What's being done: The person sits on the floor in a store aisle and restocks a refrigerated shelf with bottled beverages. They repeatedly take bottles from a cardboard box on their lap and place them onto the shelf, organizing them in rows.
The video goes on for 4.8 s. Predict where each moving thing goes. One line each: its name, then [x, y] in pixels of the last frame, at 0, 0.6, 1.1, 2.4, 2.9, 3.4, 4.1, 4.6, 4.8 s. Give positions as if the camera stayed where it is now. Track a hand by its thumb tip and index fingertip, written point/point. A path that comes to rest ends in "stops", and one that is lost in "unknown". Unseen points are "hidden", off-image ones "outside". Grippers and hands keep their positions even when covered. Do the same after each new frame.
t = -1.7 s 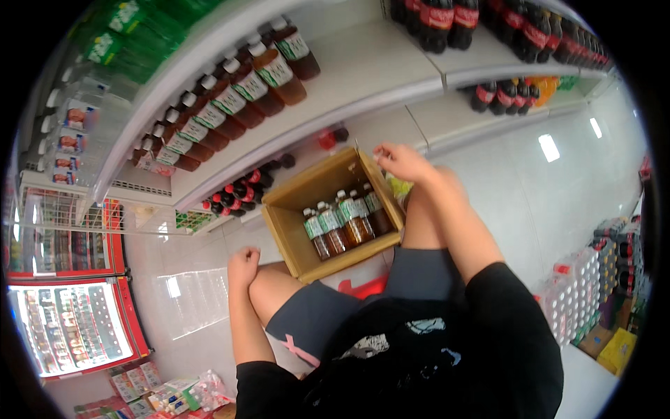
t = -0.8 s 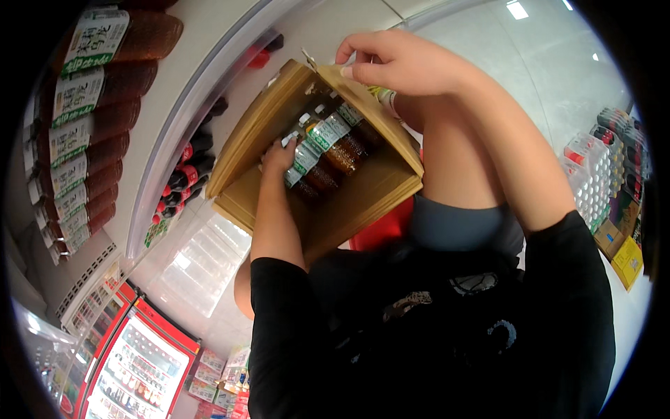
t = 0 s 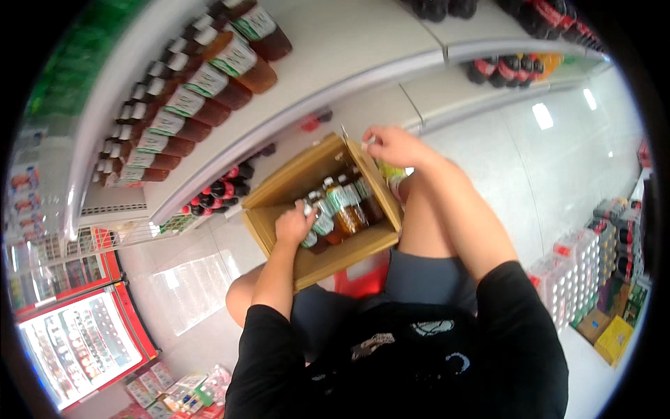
dark tea bottle with white cap: [311, 235] [301, 254] [305, 285] [329, 222] [323, 201] [318, 191] [310, 192] [269, 60] [279, 44]
amber tea bottle with white cap: [326, 223] [326, 237] [343, 206] [366, 188] [365, 182] [364, 178] [362, 180] [382, 141] [383, 136]
left hand: [317, 210]/[302, 208] [310, 236]/[287, 228] [310, 223]/[267, 207] [311, 166]/[280, 158] [306, 154]/[260, 156] [302, 173]/[269, 157] [284, 164]/[264, 163] [228, 55]/[213, 59] [254, 13]/[228, 25]
right hand: [365, 148]/[366, 141] [345, 220]/[334, 184] [341, 234]/[320, 189] [376, 192]/[328, 175] [371, 186]/[331, 167] [370, 183]/[331, 163] [367, 190]/[331, 164] [374, 147]/[354, 130] [372, 143]/[355, 129]

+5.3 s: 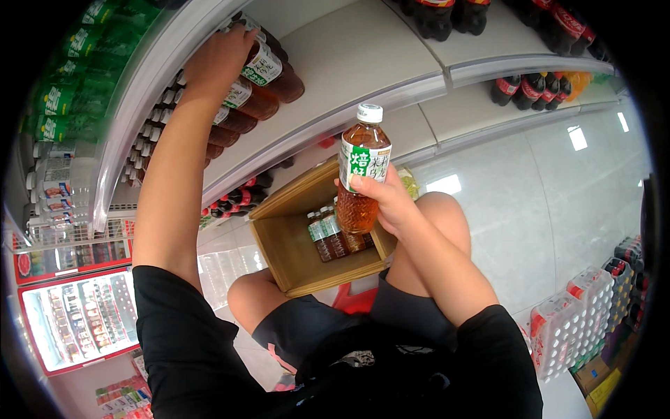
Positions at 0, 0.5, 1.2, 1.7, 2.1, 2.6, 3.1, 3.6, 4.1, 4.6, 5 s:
dark tea bottle with white cap: [269, 68] [256, 67] [255, 70] [267, 74] stops
amber tea bottle with white cap: [363, 170] [360, 172] [362, 172] [355, 175] [346, 183] [355, 181] [349, 185] [329, 199] [325, 186] [299, 42] [292, 26]
left hand: [255, 34]/[238, 39] [292, 84]/[292, 72] [290, 85]/[290, 76] [303, 210]/[298, 195] [307, 266]/[304, 261] [309, 263]/[307, 257] [314, 253]/[307, 241] [324, 221]/[315, 176] [308, 215]/[299, 181] [287, 61]/[273, 28] [276, 17]/outside
right hand: [352, 179]/[347, 158] [353, 175]/[350, 160] [350, 175]/[352, 160] [344, 177]/[348, 160] [332, 183]/[337, 169] [339, 182]/[345, 167] [333, 192]/[339, 173] [321, 226]/[328, 187] [325, 215]/[334, 156] [367, 184]/[376, 144] [373, 197]/[379, 164]

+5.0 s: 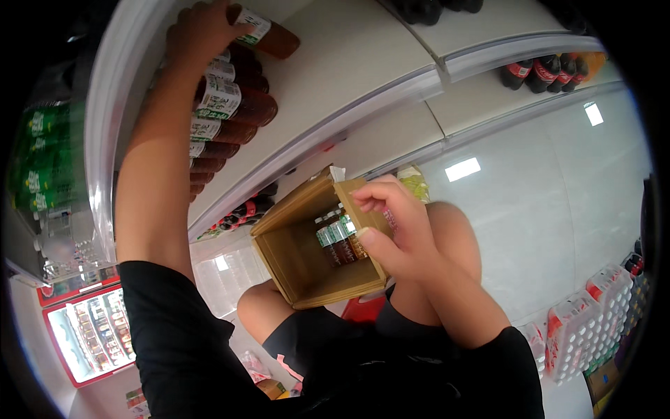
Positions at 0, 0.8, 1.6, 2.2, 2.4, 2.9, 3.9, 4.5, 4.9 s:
amber tea bottle with white cap: [260, 32] [250, 36] [230, 50] stops
golden tea bottle with white cap: [352, 234] [352, 234] [352, 234] [352, 234] [352, 234] [352, 234] [360, 223] [364, 225] [355, 230]
left hand: [239, 28]/[214, 8] [240, 26]/[227, 10] [275, 253]/[269, 250] [279, 269]/[272, 261] [281, 268]/[273, 261] [281, 267]/[274, 260] [370, 241]/[352, 221] [375, 225]/[362, 214] [358, 230]/[348, 217]
right hand: [354, 234]/[358, 196] [376, 215]/[375, 191] [352, 177]/[355, 171] [348, 182]/[354, 178] [347, 184]/[353, 177] [339, 191]/[346, 185] [335, 207]/[345, 200] [329, 212]/[336, 204] [332, 206]/[340, 197]

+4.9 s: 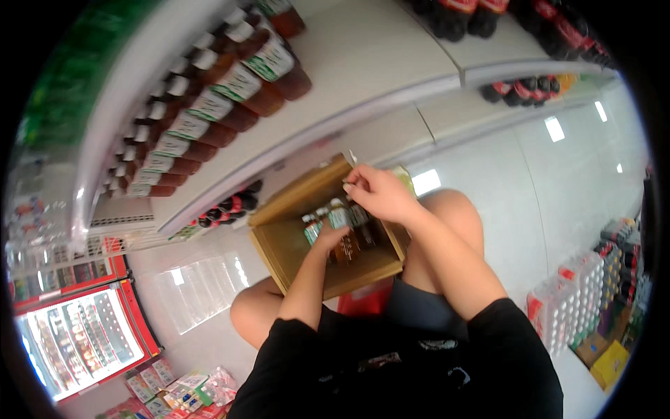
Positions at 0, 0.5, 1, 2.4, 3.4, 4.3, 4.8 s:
golden tea bottle with white cap: [342, 228] [322, 227] [336, 203] [300, 15] [303, 32] [287, 24] [287, 24]
left hand: [347, 228]/[333, 216] [326, 228]/[301, 201] [317, 195]/[268, 164] [284, 9]/outside [306, 8]/outside [249, 267]/[244, 263] [257, 264]/[252, 257]
right hand: [348, 190]/[353, 184] [331, 234]/[327, 203] [351, 231]/[334, 192] [404, 148]/[395, 143] [393, 151]/[386, 150] [353, 165]/[355, 162] [360, 174]/[363, 167]

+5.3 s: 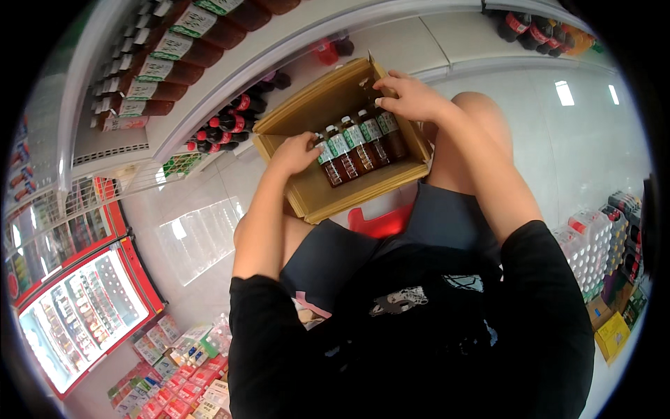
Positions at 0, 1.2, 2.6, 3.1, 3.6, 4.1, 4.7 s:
reddish-brown tea bottle with white cap: [329, 161] [326, 169] [328, 160] [332, 165] [341, 173] [384, 200] [476, 68]
amber tea bottle with white cap: [342, 153] [344, 162] [342, 158] [347, 159] [366, 153] [399, 143] [424, 86]
left hand: [319, 149]/[313, 138] [336, 140]/[328, 136] [345, 159]/[327, 144] [350, 162]/[335, 157] [358, 176]/[341, 155] [394, 183]/[378, 122] outside
right hand: [378, 102]/[375, 86] [381, 117]/[380, 100] [374, 120]/[376, 104] [375, 117]/[377, 100] [355, 122]/[346, 106] [416, 179]/[367, 137] [462, 84]/[382, 69]

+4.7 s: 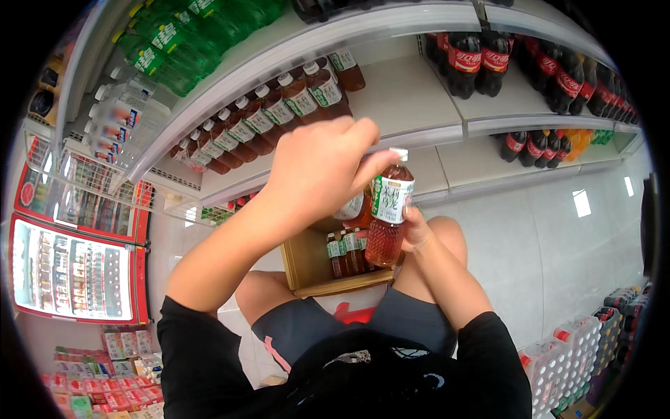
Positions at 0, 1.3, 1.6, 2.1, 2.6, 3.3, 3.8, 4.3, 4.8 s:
reddish-brown tea bottle with white cap: [354, 205] [358, 78] [340, 79] [346, 88] [347, 84] [349, 77] [349, 77] [349, 77] hidden
amber tea bottle with white cap: [388, 209] [418, 178] [417, 177] [417, 178] [418, 178] [409, 184] [415, 168] [380, 87] [365, 87]
left hand: [383, 156]/[364, 139] [365, 43]/[342, 36] [351, 44]/[328, 42] [345, 93]/[352, 71] [349, 84]/[349, 74] [278, 225]/[273, 213] [263, 257]/[261, 254] stops
right hand: [408, 209]/[363, 194] [413, 186]/[406, 170] [410, 185]/[405, 169] [410, 185]/[404, 168] [410, 184]/[407, 168] [407, 175]/[406, 169] [414, 159]/[408, 154] [374, 92]/[382, 74] [361, 89]/[369, 69]

